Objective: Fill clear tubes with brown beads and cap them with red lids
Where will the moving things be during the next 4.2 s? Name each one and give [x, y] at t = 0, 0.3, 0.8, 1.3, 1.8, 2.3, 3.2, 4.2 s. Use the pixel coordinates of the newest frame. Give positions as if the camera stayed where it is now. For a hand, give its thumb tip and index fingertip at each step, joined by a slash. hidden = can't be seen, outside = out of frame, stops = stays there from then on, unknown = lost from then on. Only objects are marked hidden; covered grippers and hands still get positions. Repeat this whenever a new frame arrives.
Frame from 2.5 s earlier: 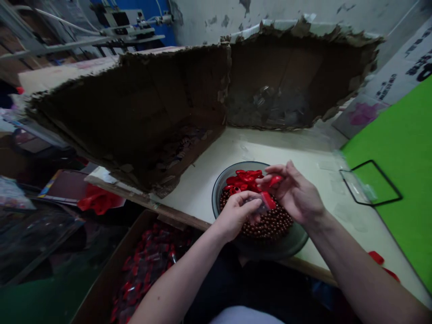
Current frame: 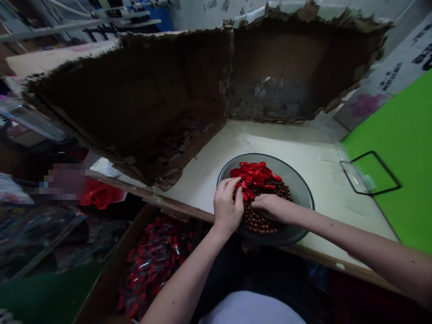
clear plastic tube: hidden [263, 203] [274, 185] [280, 185] [275, 182] [240, 174] [248, 186] [260, 196]
left hand: [239, 189]/[243, 179] [239, 188]/[243, 179] [275, 195]/[274, 183] [281, 197]/[277, 181] [278, 196]/[275, 178] [244, 181]/[237, 176] [264, 190]/[252, 181] [272, 202]/[271, 195]
right hand: [260, 209]/[258, 215] [264, 209]/[261, 203] [279, 196]/[274, 173] [288, 197]/[282, 174] [287, 179]/[280, 170] [274, 185]/[273, 184] [274, 198]/[266, 190] [276, 194]/[267, 180]

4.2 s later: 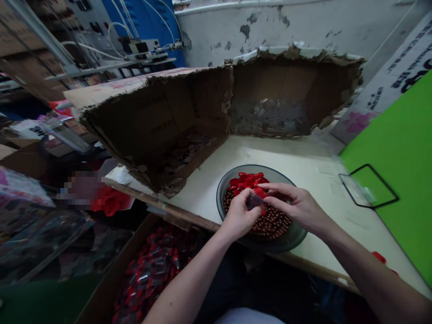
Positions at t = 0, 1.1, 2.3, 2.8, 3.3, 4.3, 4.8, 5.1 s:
clear plastic tube: [253, 202] [265, 215] [210, 209] hidden hidden hidden hidden hidden
red lid: [261, 193] [275, 209] [207, 196] hidden hidden hidden hidden hidden
clear plastic tube: hidden hidden hidden [270, 210] [267, 209] [259, 206] [255, 203] [250, 199]
left hand: [264, 207]/[263, 201] [277, 215]/[272, 223] [214, 190]/[216, 212] [146, 236]/[148, 245] unknown
right hand: [266, 199]/[259, 186] [262, 170]/[246, 173] unknown

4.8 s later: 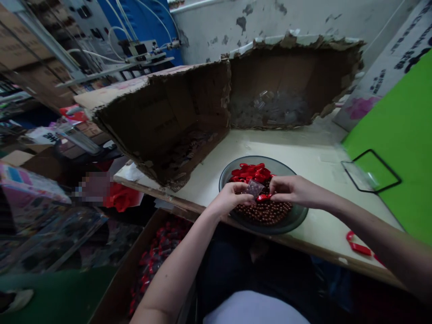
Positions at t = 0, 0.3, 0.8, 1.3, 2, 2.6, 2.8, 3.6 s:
clear plastic tube: [254, 189] [250, 185] [245, 179] [254, 186] [256, 182] [257, 183] [271, 201] [266, 205]
red lid: hidden hidden [263, 185] [263, 180] [263, 179] [265, 179] [281, 194] [276, 200]
left hand: [257, 199]/[256, 193] [254, 196]/[252, 185] [248, 184]/[245, 182] [261, 191]/[261, 184] [261, 185]/[265, 182] [264, 182]/[264, 187] [275, 192]/[275, 199] [267, 182]/[261, 204]
right hand: [271, 202]/[273, 198] [269, 196]/[267, 195] [266, 190]/[263, 185] [268, 180]/[259, 175] [269, 182]/[261, 173] [273, 178]/[263, 173] [277, 154]/[259, 156] [280, 155]/[255, 159]

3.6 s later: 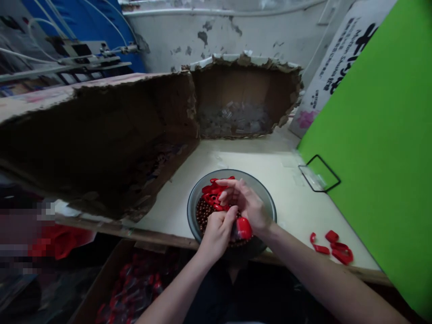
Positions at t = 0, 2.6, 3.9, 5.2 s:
left hand: [235, 206]/[232, 230] [195, 195]/[188, 199] [195, 192]/[192, 184] [202, 191]/[198, 182]
right hand: [243, 179]/[220, 183] [243, 141]/[243, 140] [271, 187]/[268, 176] [242, 201]/[239, 195]

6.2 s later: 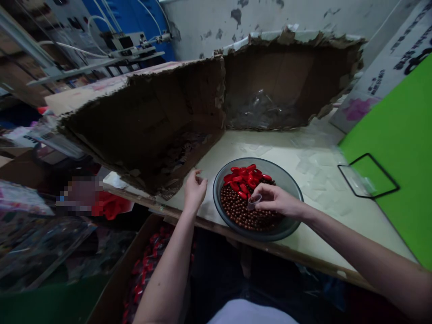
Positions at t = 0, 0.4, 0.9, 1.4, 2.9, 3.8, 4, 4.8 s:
clear plastic tube: [254, 201] [267, 189] [267, 186] [254, 185] [252, 198] [220, 192] [237, 193] [248, 199]
clear plastic tube: [199, 178] [221, 181] hidden hidden [228, 190] stops
red lid: hidden hidden hidden hidden hidden [249, 185] [257, 184] [256, 196]
left hand: [206, 180]/[202, 173] [221, 187]/[222, 174] [252, 192]/[255, 182] [254, 197]/[254, 183] [253, 205]/[255, 194] [219, 194]/[221, 187] [238, 194]/[240, 189] [254, 199]/[255, 195]
right hand: [258, 207]/[256, 199] [269, 194]/[266, 181] [270, 193]/[267, 172] [258, 195]/[251, 176] [257, 189]/[250, 185] [249, 194]/[251, 193] [261, 194]/[254, 177] [270, 208]/[255, 190]

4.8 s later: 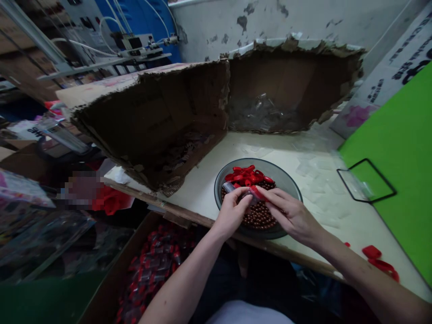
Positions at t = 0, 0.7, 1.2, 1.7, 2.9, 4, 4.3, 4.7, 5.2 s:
clear plastic tube: [249, 196] [268, 217] [237, 209] hidden hidden hidden hidden hidden hidden
clear plastic tube: [228, 187] [228, 187] [228, 187] [226, 184] [263, 208] [252, 187] [252, 187] [246, 184] [240, 184]
red lid: [257, 193] [276, 213] [244, 202] hidden hidden hidden hidden hidden hidden
left hand: [255, 195]/[256, 192] [267, 196]/[267, 219] [233, 192]/[235, 210] unknown
right hand: [270, 205]/[256, 187] [261, 171]/[242, 172] [267, 164]/[256, 165] [227, 190]/[229, 183] [268, 204]/[265, 208] [252, 195]/[250, 186] [256, 195]/[254, 184] [260, 197]/[256, 194] [247, 196]/[246, 191]

